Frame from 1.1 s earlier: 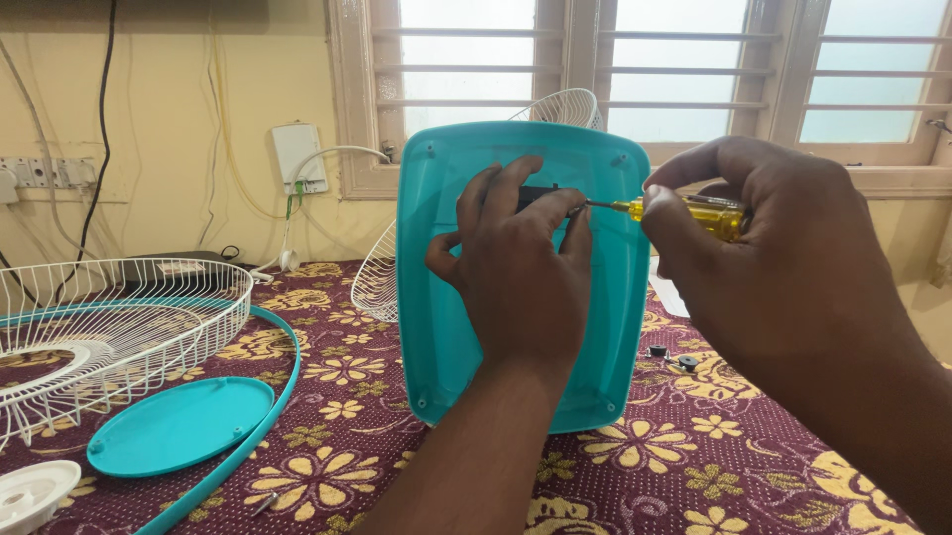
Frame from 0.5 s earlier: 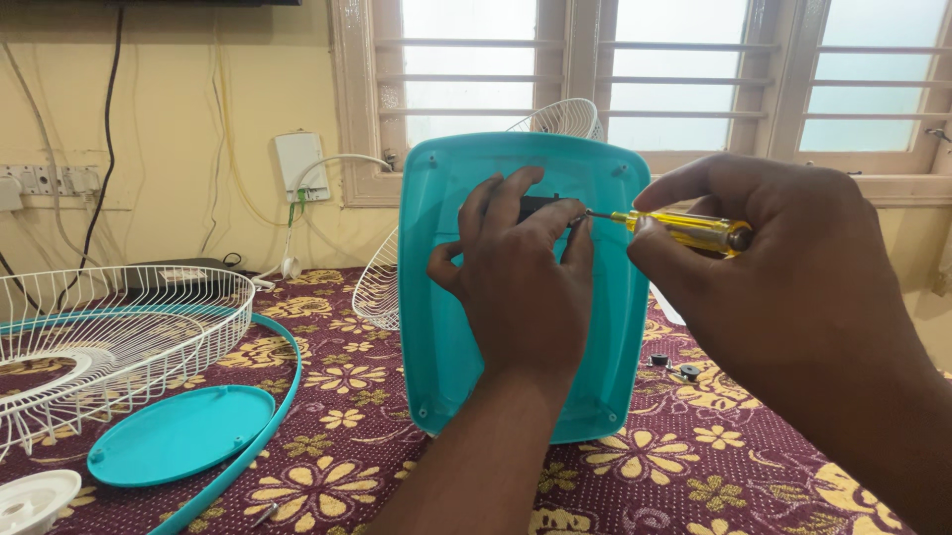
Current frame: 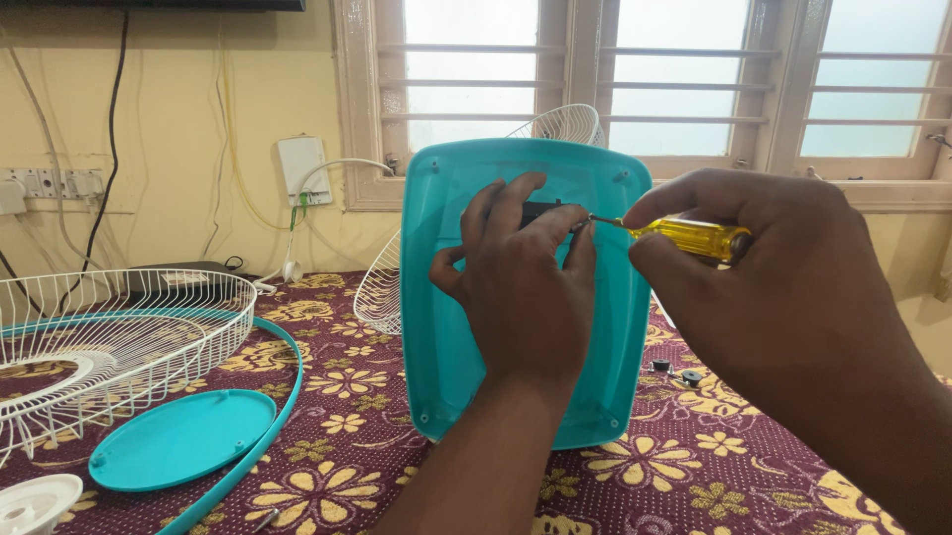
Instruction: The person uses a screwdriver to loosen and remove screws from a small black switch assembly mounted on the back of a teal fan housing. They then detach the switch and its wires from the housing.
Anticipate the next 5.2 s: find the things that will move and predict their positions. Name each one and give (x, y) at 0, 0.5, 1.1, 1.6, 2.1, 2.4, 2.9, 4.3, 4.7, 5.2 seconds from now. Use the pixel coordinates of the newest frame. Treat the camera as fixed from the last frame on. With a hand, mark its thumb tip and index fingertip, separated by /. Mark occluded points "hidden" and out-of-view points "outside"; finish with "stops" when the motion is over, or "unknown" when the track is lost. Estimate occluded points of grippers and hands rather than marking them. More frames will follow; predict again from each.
yellow-handled screwdriver: (672, 233) (679, 231) (675, 232) (666, 236) (671, 230) (671, 228) (671, 233) (665, 239) (666, 237) (690, 222)
left hand: (591, 236)/(583, 221) (590, 235)/(582, 220) (590, 232)/(580, 201) (590, 230)/(579, 205) (592, 233)/(581, 208) (593, 233)/(579, 208) (591, 235)/(583, 211) (591, 230)/(586, 221) stops
right hand: (647, 249)/(645, 234) (655, 224)/(659, 228) (646, 239)/(661, 226) (646, 252)/(654, 226) (639, 247)/(636, 223) (659, 212)/(648, 215) (644, 241)/(668, 223) (640, 260)/(642, 232) (638, 259)/(640, 231) (648, 241)/(666, 213)

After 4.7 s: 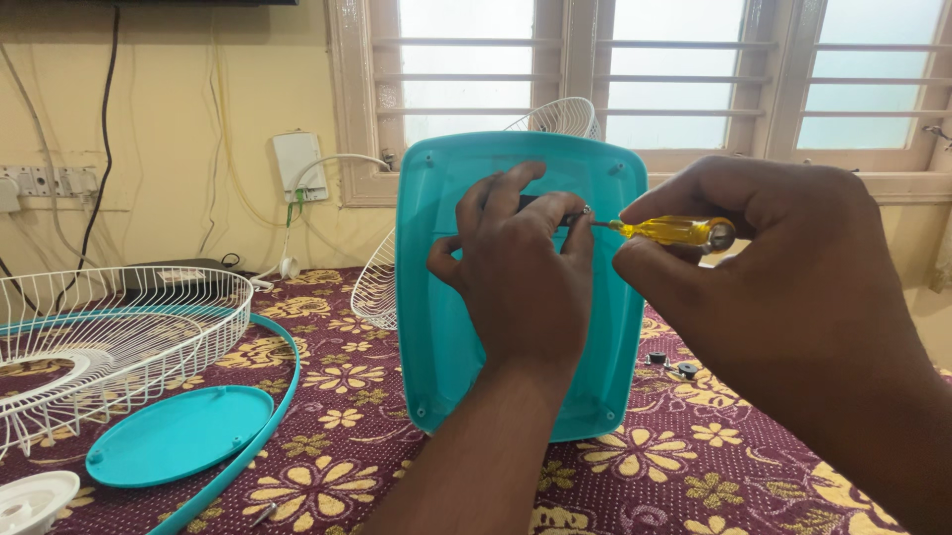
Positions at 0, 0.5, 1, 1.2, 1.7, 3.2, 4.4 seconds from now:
yellow-handled screwdriver: (663, 230) (687, 215) (696, 210) (697, 213) (704, 218) (650, 291) (385, 488)
small metal screw: (586, 210) (582, 205) (564, 201) (565, 213) (561, 203) (504, 282) hidden
left hand: (588, 223)/(582, 218) (585, 218)/(576, 214) (577, 208)/(561, 203) (581, 213)/(567, 209) (564, 209)/(564, 199) (506, 295)/(504, 282) (188, 390)/(179, 387)
right hand: (635, 253)/(638, 224) (645, 235)/(663, 206) (658, 225)/(672, 211) (656, 224)/(673, 209) (663, 230)/(675, 212) (623, 302)/(623, 277) (362, 524)/(349, 491)

